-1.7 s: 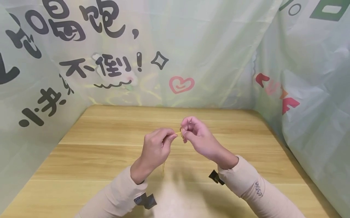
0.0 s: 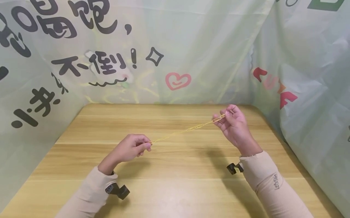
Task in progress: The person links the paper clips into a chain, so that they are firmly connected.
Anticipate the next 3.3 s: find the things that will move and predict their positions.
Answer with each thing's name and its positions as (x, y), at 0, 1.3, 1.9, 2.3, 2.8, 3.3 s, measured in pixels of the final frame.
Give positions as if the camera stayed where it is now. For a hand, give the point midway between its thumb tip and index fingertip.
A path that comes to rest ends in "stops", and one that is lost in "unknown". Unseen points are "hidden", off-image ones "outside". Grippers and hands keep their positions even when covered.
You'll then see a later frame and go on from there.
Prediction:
yellow paper clip chain: (189, 129) (172, 140) (174, 140) (173, 141) (171, 141) hidden
left hand: (153, 148) (169, 138) (174, 140) (173, 140) (171, 138) unknown
right hand: (228, 110) (182, 136) (179, 139) stops

